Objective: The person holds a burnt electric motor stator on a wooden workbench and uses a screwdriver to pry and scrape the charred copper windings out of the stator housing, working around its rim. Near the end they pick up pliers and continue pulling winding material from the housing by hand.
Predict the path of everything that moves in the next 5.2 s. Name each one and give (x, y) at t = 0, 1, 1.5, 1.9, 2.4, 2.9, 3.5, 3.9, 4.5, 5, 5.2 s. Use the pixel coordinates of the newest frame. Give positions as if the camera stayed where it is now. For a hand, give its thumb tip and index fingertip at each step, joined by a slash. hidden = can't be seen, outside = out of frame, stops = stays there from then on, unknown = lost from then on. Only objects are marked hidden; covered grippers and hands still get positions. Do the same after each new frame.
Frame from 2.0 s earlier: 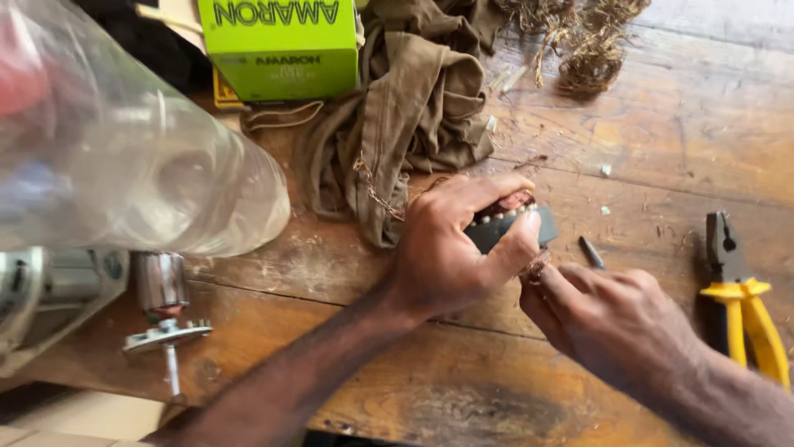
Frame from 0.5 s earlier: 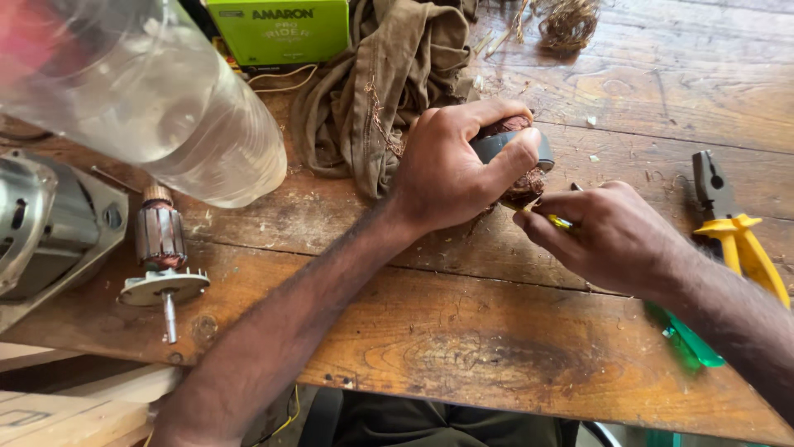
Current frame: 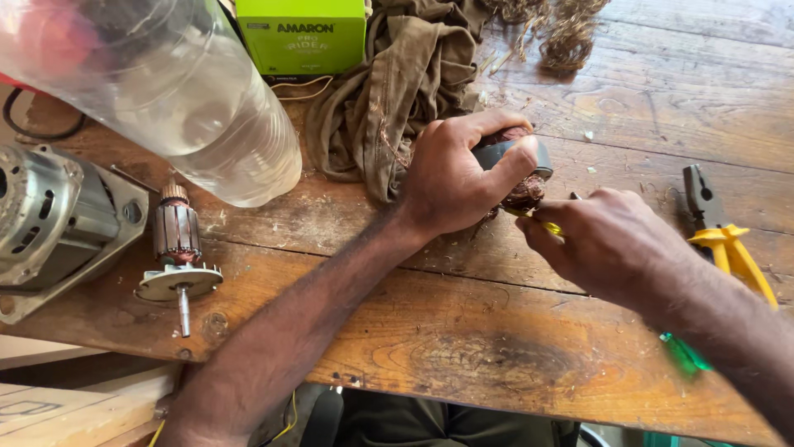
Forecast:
grey motor stator with copper windings: (506, 165) (507, 155) (499, 156) (505, 166) (507, 165) (519, 177) (512, 167) (522, 175) (527, 178) (524, 168) (527, 168)
small yellow screwdriver: (551, 227) (522, 200) (524, 203) (525, 212) (518, 210) (530, 242) (554, 234) (550, 234) (545, 235) (537, 225) (529, 212)
left hand: (532, 146)/(527, 123) (498, 99)/(510, 103) (486, 97)/(506, 110) (500, 114)/(510, 116) (515, 144)/(512, 121) (540, 167)/(527, 131) (527, 150)/(516, 121) (542, 166)/(530, 134) (546, 167)/(538, 133) (534, 147)/(528, 127) (535, 144)/(528, 123)
right hand: (524, 229)/(526, 227) (533, 211)/(531, 230) (537, 212)/(533, 245) (526, 219)/(523, 224) (527, 223)/(520, 223) (504, 244)/(519, 227) (531, 231)/(537, 216) (534, 221)/(521, 230) (521, 220)/(528, 232) (522, 233)/(526, 227) (530, 222)/(519, 226)

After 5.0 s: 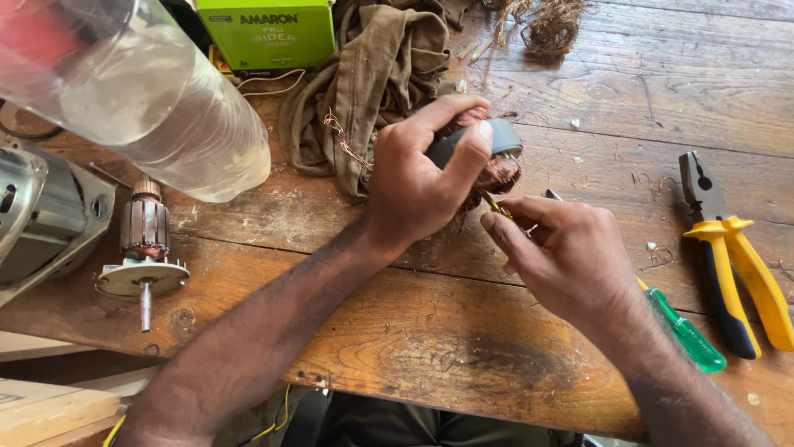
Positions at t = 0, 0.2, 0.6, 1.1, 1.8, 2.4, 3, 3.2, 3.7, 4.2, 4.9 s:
grey motor stator with copper windings: (478, 151) (480, 152) (485, 158) (494, 160) (481, 154) (479, 156) (462, 167) (461, 167) (460, 170) (450, 167) (454, 168)
small yellow screwdriver: (502, 215) (493, 202) (515, 230) (521, 226) (531, 220) (489, 213) (533, 225) (526, 229) (529, 226) (561, 214) (553, 214)
left hand: (481, 128)/(483, 108) (482, 124)/(481, 103) (495, 140)/(493, 108) (497, 143)/(500, 112) (490, 135)/(486, 119) (486, 129)/(485, 118) (475, 149)/(455, 156) (470, 161)/(453, 154) (474, 169)/(466, 149) (463, 160)/(467, 147) (463, 159)/(467, 150)
right hand: (485, 223)/(494, 218) (492, 211)/(486, 217) (506, 194)/(482, 215) (507, 220)/(501, 210) (495, 213)/(518, 209) (500, 225)/(500, 216) (499, 212)/(509, 207) (496, 217)/(507, 212) (491, 225)/(490, 218) (517, 215)/(530, 198) (513, 202)/(515, 200)

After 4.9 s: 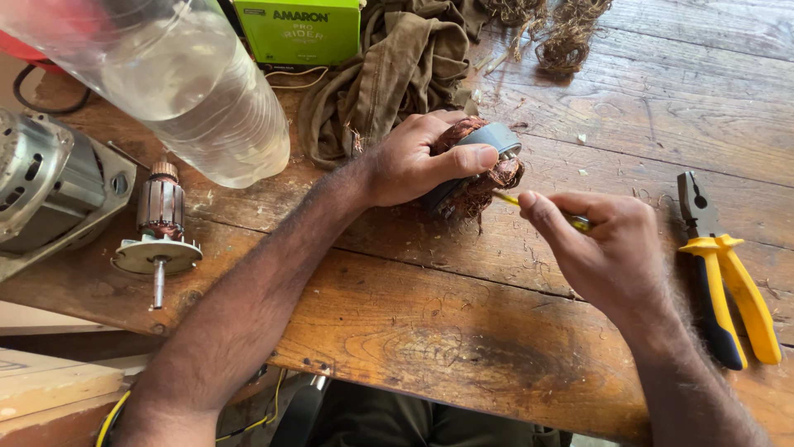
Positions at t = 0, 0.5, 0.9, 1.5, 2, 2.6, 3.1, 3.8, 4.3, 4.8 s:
grey motor stator with copper windings: (474, 168) (474, 168) (475, 165) (474, 164) (478, 166) (492, 172) (481, 171) (477, 174) (474, 185) (475, 187)
small yellow screwdriver: (564, 217) (512, 203) (506, 203) (541, 229) (507, 197) (537, 212) (564, 227) (560, 222) (501, 217) (567, 215)
left hand: (487, 157)/(485, 152) (486, 159)/(486, 157) (490, 160)/(484, 155) (483, 158)/(477, 157) (492, 159)/(485, 154) (509, 167)/(499, 161) (489, 170)/(471, 167) (491, 170)/(480, 160) (487, 178)/(484, 164) (493, 181)/(479, 165)
right hand: (528, 203)/(528, 202) (529, 199)/(520, 210) (521, 196)/(504, 225) (507, 208)/(506, 196) (516, 199)/(506, 223) (519, 207)/(502, 228) (533, 202)/(532, 199) (520, 208)/(522, 201) (516, 215)/(505, 216) (531, 200)/(528, 195)

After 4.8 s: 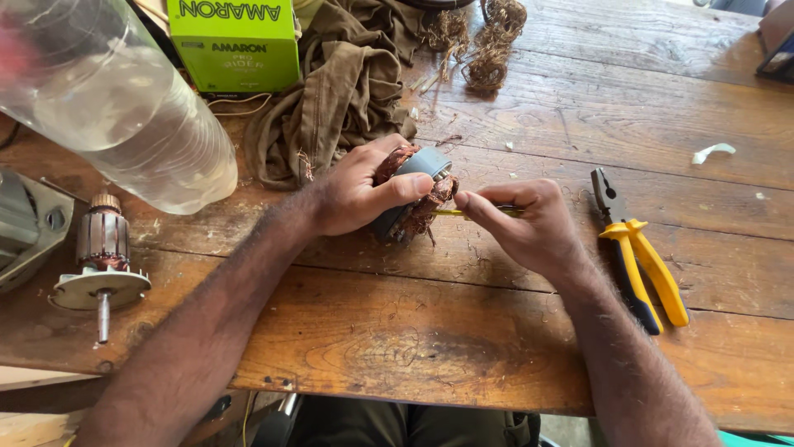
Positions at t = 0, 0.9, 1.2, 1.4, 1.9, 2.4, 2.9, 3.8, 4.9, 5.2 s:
grey motor stator with copper windings: (411, 192) (409, 191) (412, 190) (411, 190) (420, 191) (410, 188) (412, 181) (412, 181) (411, 167) (404, 166)
small yellow screwdriver: (494, 211) (479, 211) (472, 210) (464, 203) (475, 204) (513, 213) (501, 220) (478, 232) (464, 222) (468, 228)
left hand: (423, 186)/(414, 174) (415, 180)/(415, 171) (422, 178)/(419, 168) (424, 177)/(416, 173) (435, 174)/(423, 178) (421, 180)/(419, 167) (419, 177)/(432, 146) (429, 181)/(433, 151) (427, 167)/(436, 142) (415, 164)/(428, 145)
right hand: (461, 201)/(460, 197) (452, 222)/(456, 200) (443, 215)/(456, 200) (440, 211)/(459, 196) (447, 202)/(466, 191) (482, 195)/(505, 211) (479, 197)/(507, 221) (444, 232)/(459, 216) (454, 233)/(459, 222) (446, 233)/(457, 220)

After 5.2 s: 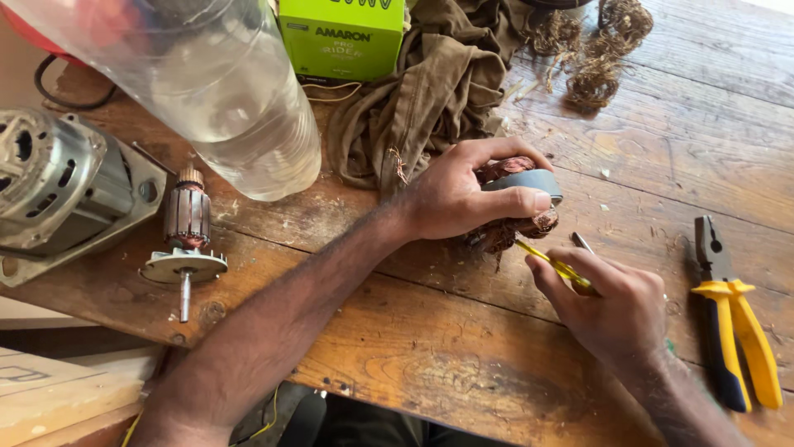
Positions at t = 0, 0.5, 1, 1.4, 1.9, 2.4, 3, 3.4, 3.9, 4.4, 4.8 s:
grey motor stator with copper windings: (515, 200) (525, 206) (521, 211) (523, 211) (526, 212) (530, 212) (548, 230) (547, 231) (541, 231) (534, 240) (534, 242)
small yellow screwdriver: (562, 269) (561, 271) (562, 270) (567, 275) (567, 276) (557, 267) (604, 285) (590, 284) (609, 284) (600, 286) (605, 289)
left hand: (535, 205)/(542, 178) (550, 223)/(552, 184) (544, 218)/(554, 178) (547, 219)/(549, 184) (552, 218)/(556, 182) (556, 221)/(558, 184) (570, 243)/(575, 203) (575, 243)/(576, 204) (570, 242)/(543, 193) (560, 255)/(540, 217) (556, 259)/(529, 215)
right hand: (536, 270)/(549, 258) (538, 264)/(553, 253) (540, 268)/(556, 260) (544, 272)/(560, 261) (542, 271)/(555, 260) (545, 254)/(563, 253) (586, 273)/(601, 266) (567, 272)/(588, 277) (585, 269)/(611, 271) (574, 274)/(598, 276) (578, 280)/(603, 278)

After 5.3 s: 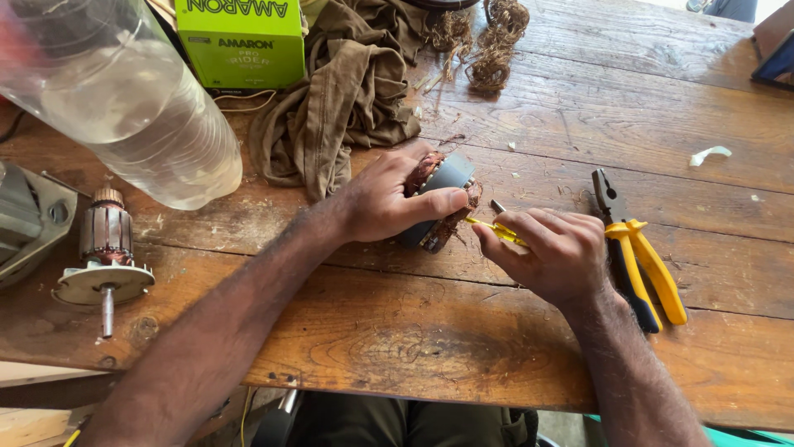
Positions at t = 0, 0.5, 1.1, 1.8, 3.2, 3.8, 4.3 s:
left hand: (455, 201)/(440, 187) (445, 204)/(437, 187) (447, 201)/(443, 197) (439, 206)/(435, 186) (441, 199)/(425, 197) (443, 196)/(443, 151) (446, 196)/(459, 160)

